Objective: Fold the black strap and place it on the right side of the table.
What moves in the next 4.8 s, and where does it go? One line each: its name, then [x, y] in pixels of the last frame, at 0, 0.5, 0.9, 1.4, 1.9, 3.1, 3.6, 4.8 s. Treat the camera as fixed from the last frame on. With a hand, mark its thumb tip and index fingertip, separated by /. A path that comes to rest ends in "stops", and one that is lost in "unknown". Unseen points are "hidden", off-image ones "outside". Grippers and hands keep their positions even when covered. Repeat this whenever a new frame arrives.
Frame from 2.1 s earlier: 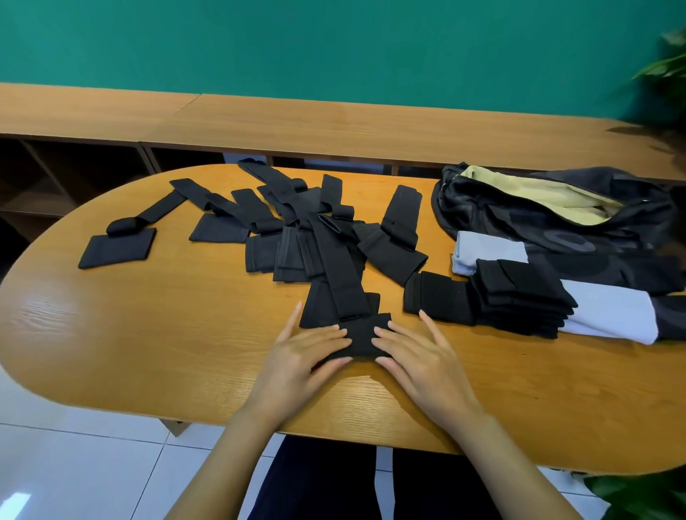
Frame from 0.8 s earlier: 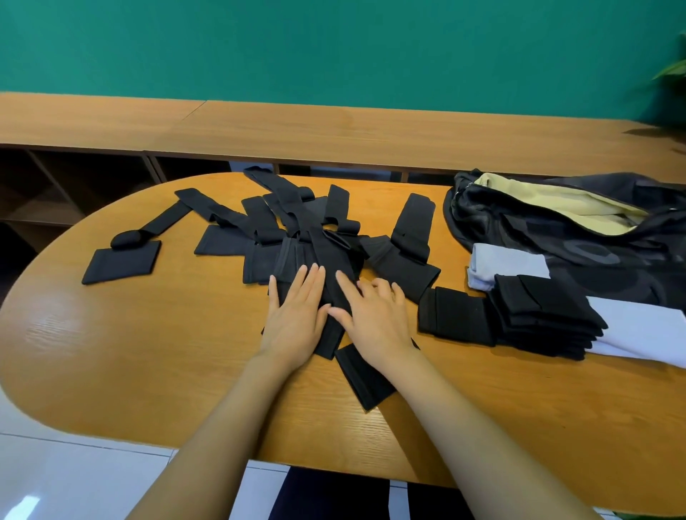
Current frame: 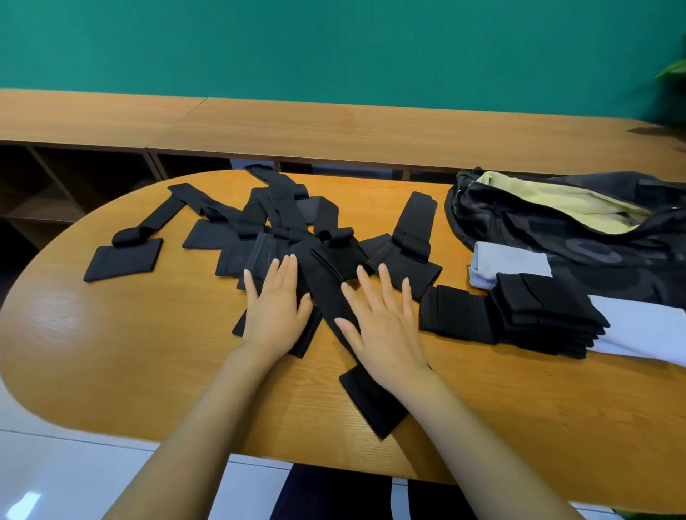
black wrist strap: [367, 381] [368, 367] [368, 360] [372, 355] [375, 367] [391, 385] [391, 396] [366, 358]
black wrist strap: [298, 327] [283, 324] stops
left hand: [305, 287]/[289, 250] [311, 252]/[291, 230] [301, 265]/[287, 237] [340, 249]/[337, 219] [360, 307]/[360, 270] [380, 435]/[379, 386] [370, 436]/[366, 394] [344, 342]/[328, 316]
right hand: [338, 314]/[345, 284] [337, 293]/[347, 265] [328, 260]/[341, 233] [370, 298]/[374, 269] [387, 369]/[386, 317] [406, 418]/[395, 383] [424, 427]/[412, 397] [378, 345]/[387, 310]

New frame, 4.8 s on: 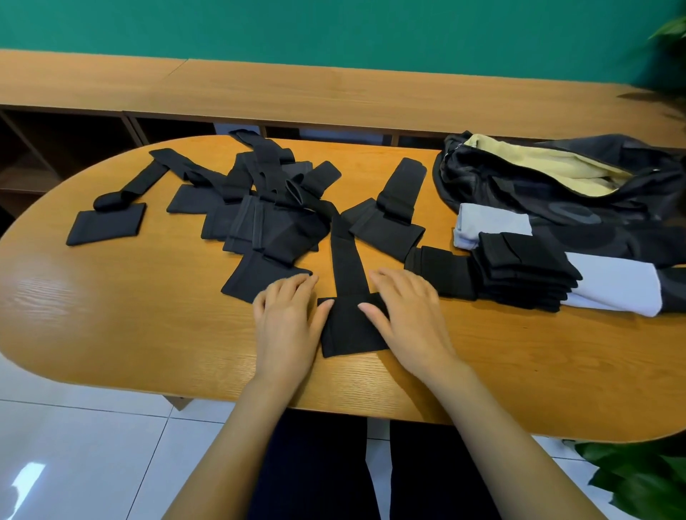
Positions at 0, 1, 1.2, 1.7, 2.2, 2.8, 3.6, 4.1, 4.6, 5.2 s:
black wrist strap: [350, 313] [368, 343] [364, 342] [364, 339] [364, 333] [365, 334] [361, 332] [361, 325] [362, 330] [361, 331]
black wrist strap: [389, 223] [379, 230] [373, 221] [382, 212] stops
black wrist strap: [357, 213] [351, 217] [345, 210] [349, 202] stops
left hand: [329, 298]/[313, 274] [351, 305]/[355, 288] [349, 305]/[354, 290] [357, 304]/[365, 280] [348, 339]/[353, 311] [358, 388]/[355, 336] [343, 346]/[343, 328] [340, 331]/[323, 277] [345, 327]/[330, 287] [364, 371]/[357, 310]
right hand: [362, 300]/[371, 268] [362, 277]/[366, 250] [356, 259]/[364, 238] [366, 262]/[370, 237] [374, 365]/[369, 316] [372, 380]/[366, 317] [378, 361]/[377, 329] [381, 320]/[382, 286] [378, 321]/[388, 295] [375, 351]/[367, 308]

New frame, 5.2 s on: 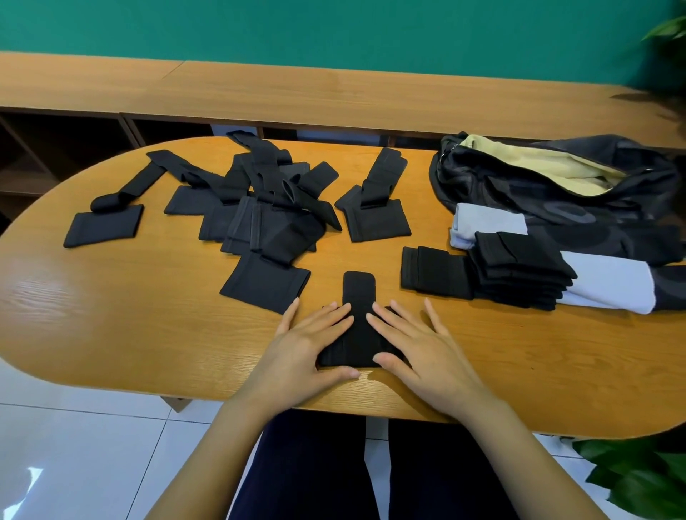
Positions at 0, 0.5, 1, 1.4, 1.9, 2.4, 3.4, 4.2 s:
black wrist strap: [359, 330] [362, 329] [364, 322] [361, 305] [362, 306] [355, 296] [431, 254] [427, 253]
left hand: [362, 370]/[355, 309] [360, 352]/[355, 312] [348, 329]/[346, 301] [339, 315]/[314, 264] [353, 334]/[347, 293] [338, 301]/[328, 277] [402, 266]/[401, 241] [401, 274]/[403, 252]
right hand: [372, 350]/[365, 308] [376, 351]/[366, 311] [383, 332]/[379, 314] [383, 312]/[399, 270] [368, 333]/[368, 296] [367, 320]/[365, 293] [431, 288]/[440, 270] [422, 285]/[433, 262]

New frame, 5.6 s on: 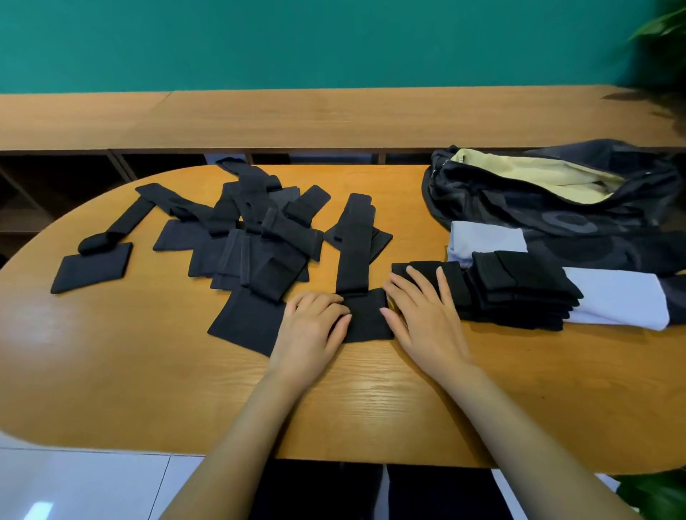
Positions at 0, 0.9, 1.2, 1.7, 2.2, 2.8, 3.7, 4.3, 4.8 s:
black wrist strap: [362, 306] [359, 307] [358, 316] [355, 351] [358, 333] [346, 329] [360, 347] [351, 357] [364, 360]
black wrist strap: [375, 239] [375, 239] [375, 239] [375, 239] [375, 239] [336, 272] [348, 246] [349, 239] [349, 239]
left hand: [345, 313]/[347, 311] [368, 339]/[355, 315] [344, 342]/[347, 326] [326, 376]/[329, 350] [325, 350]/[305, 304] [332, 294]/[338, 272] [342, 279]/[345, 256] [348, 357]/[350, 321] [353, 409]/[356, 358]
right hand: [382, 306]/[387, 286] [374, 318]/[376, 306] [372, 334]/[373, 320] [384, 361]/[378, 342] [385, 342]/[394, 298] [342, 346]/[346, 312] [363, 356]/[365, 338] [354, 374]/[350, 335] [375, 418]/[367, 354]

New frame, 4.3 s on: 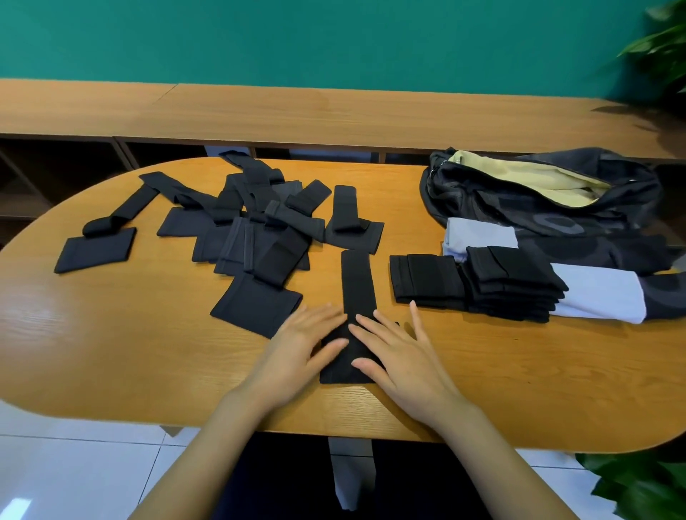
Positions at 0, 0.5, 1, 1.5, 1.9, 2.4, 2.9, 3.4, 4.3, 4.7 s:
left hand: [347, 339]/[349, 307] [351, 387]/[354, 341] [344, 372]/[347, 351] [336, 330]/[339, 323] [330, 305]/[323, 296] [341, 348]/[343, 319] [348, 364]/[345, 324] [350, 372]/[347, 332] [326, 352]/[330, 324] [325, 343]/[301, 287]
right hand: [353, 353]/[348, 320] [372, 395]/[365, 338] [375, 372]/[369, 352] [376, 330]/[375, 320] [365, 301]/[367, 300] [357, 357]/[353, 325] [352, 373]/[351, 330] [356, 365]/[354, 333] [379, 348]/[375, 319] [378, 339]/[387, 292]

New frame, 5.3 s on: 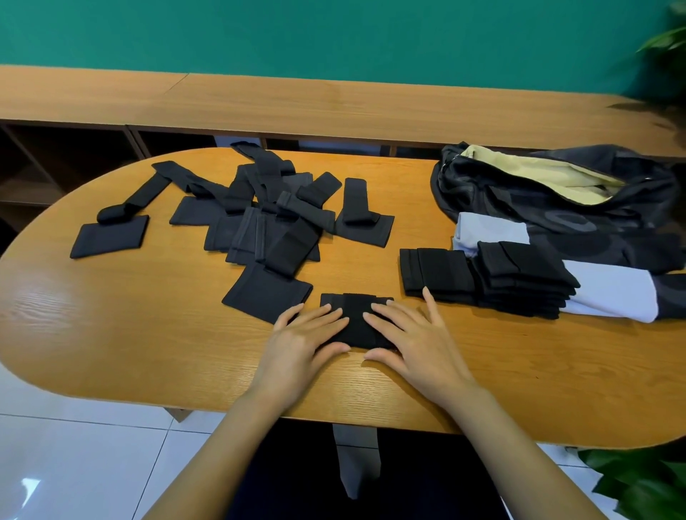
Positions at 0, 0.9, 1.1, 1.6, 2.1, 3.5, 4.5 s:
black wrist strap: [356, 319] [370, 314] [395, 257] [439, 263] stops
black wrist strap: [266, 291] [266, 291] [266, 291] [266, 291] [268, 284] [338, 333] [362, 351]
black wrist strap: [292, 247] [292, 247] [292, 247] [292, 247] [292, 247] [325, 234] [331, 250]
left hand: [348, 343]/[346, 315] [352, 322]/[357, 304] [372, 273]/[379, 253] [421, 271]/[410, 248] [298, 302]/[293, 284] [323, 262]/[316, 232] [318, 265]/[315, 259]
right hand: [365, 347]/[367, 314] [387, 329]/[381, 306] [419, 273]/[412, 252] [443, 284]/[454, 274] [344, 323]/[344, 309] [338, 332]/[334, 291] [341, 304]/[346, 272]

